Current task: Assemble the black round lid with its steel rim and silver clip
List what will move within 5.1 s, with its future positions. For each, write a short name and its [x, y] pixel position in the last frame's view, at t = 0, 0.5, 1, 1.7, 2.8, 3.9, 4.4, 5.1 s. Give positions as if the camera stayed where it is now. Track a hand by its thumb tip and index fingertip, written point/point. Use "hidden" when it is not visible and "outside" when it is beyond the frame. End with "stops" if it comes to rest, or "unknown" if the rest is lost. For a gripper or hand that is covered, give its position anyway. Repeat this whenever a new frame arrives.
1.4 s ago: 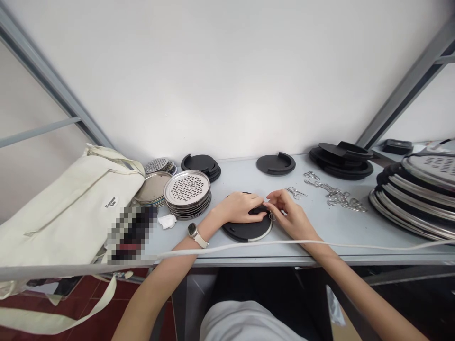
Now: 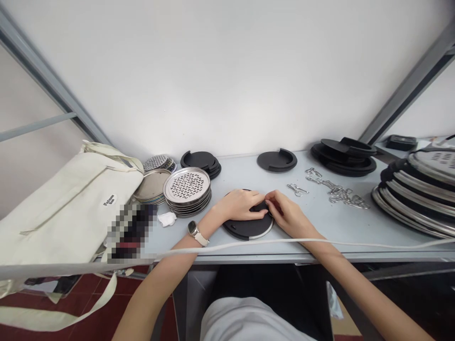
small silver clip: hidden hidden hidden hidden [269, 203] [272, 207] [274, 210] [273, 207]
right hand: [268, 203]/[266, 204] [268, 203]/[266, 204] [268, 203]/[266, 205] [268, 203]/[265, 205] [267, 203]/[274, 209] [270, 203]/[278, 210] stops

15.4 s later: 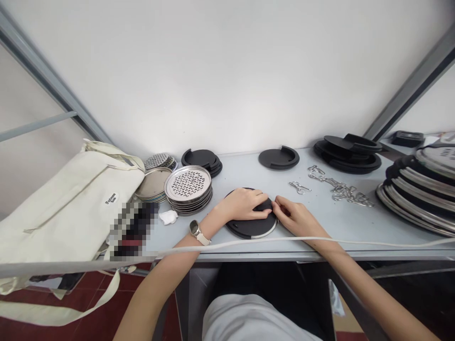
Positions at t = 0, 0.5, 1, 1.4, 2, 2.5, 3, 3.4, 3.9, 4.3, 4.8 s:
small silver clip: hidden hidden hidden hidden hidden hidden hidden hidden [276, 212] [273, 205] [273, 203]

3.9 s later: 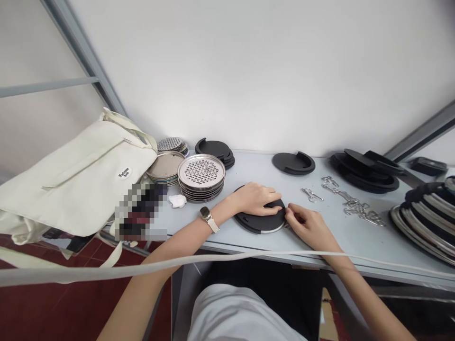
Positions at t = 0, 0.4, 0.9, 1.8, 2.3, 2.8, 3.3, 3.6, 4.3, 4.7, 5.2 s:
black round lid with steel rim: [259, 209] [259, 209] [259, 209] [259, 209] [256, 204] [255, 204] [256, 206] [252, 208] stops
small silver clip: [287, 214] [285, 207] [285, 204] [285, 205] [279, 200] [279, 203] [279, 201] [274, 202] [271, 201] hidden hidden
left hand: [282, 210]/[273, 203] [280, 209]/[272, 203] [280, 208]/[272, 203] [281, 209]/[271, 202] [276, 203]/[267, 198] [277, 204]/[267, 199] [276, 204]/[268, 200] [275, 211]/[271, 204] [274, 217]/[275, 196] [274, 219]/[271, 197] [276, 224]/[276, 197]
right hand: [285, 211]/[297, 222] [284, 208]/[294, 219] [286, 206]/[291, 216] [284, 204]/[290, 216] [278, 202]/[281, 211] [279, 207]/[280, 213] [280, 203]/[280, 210] [276, 204]/[275, 211] [274, 203]/[271, 212] stops

